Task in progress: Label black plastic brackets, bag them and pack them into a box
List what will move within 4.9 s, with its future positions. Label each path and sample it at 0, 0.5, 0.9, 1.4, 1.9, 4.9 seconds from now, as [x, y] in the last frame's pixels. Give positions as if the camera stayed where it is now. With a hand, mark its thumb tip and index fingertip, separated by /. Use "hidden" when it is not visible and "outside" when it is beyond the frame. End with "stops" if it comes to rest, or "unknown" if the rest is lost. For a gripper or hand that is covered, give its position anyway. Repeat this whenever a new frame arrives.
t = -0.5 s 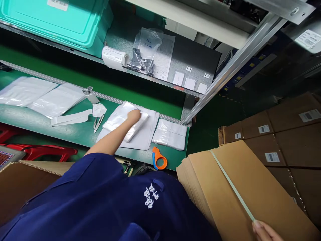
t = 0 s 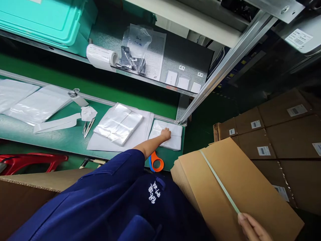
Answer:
strapped bundle of flat cardboard: hidden [232, 186] [214, 162] [202, 158] [188, 156] [171, 127]
tied bundle of clear plastic bags: [167, 135] [164, 124] [133, 121] [130, 132] hidden hidden
left hand: [171, 137]/[171, 133] [169, 120]/[167, 119] [136, 114]/[133, 115] [126, 124]/[123, 126] unknown

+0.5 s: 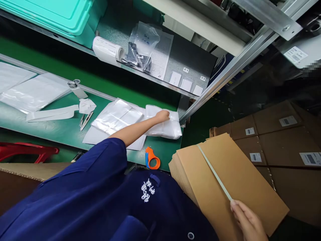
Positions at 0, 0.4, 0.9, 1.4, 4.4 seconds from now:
strapped bundle of flat cardboard: [226, 187] [211, 164] [199, 159] [185, 156] [172, 126]
tied bundle of clear plastic bags: [164, 123] [133, 117] [129, 128] hidden hidden
left hand: [169, 120]/[167, 119] [137, 111]/[135, 112] [125, 120]/[122, 122] unknown
right hand: [230, 201]/[229, 210] [213, 163]/[217, 173] [203, 166]/[209, 175] [189, 166]/[199, 173] [174, 23]/[136, 37]

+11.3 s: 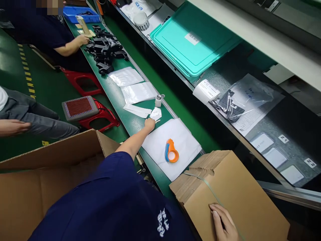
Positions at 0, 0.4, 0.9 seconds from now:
metal snips: [155, 123] [202, 197] outside
left hand: [160, 124]/[157, 123] [190, 194]/[195, 197] [232, 225]/[230, 215]
right hand: [214, 213]/[209, 208] [214, 206]/[200, 195] outside

